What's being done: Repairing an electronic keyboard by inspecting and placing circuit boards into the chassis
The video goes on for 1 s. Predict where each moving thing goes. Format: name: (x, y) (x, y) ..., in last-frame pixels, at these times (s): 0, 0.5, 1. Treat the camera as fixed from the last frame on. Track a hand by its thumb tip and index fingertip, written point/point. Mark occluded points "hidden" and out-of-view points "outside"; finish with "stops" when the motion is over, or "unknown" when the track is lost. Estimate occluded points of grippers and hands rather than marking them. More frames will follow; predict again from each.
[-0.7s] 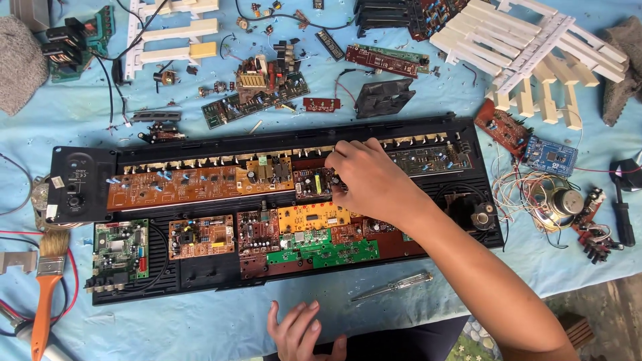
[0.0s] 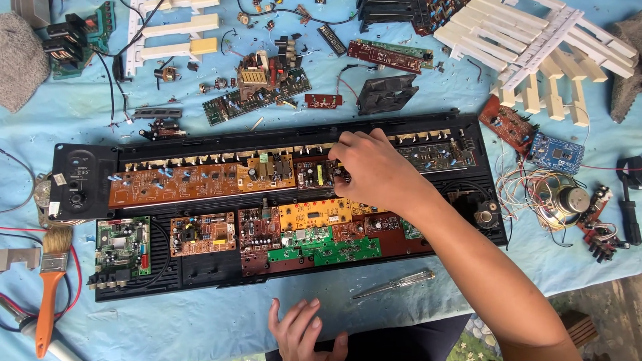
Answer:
small dark brown circuit board with yellow transformer: (321, 174) (326, 172) (344, 171)
left hand: (343, 333)/(317, 314) (341, 332)/(315, 313) (337, 347)/(298, 312)
right hand: (337, 181)/(333, 160) (331, 168)/(329, 147) (463, 212)/(434, 213)

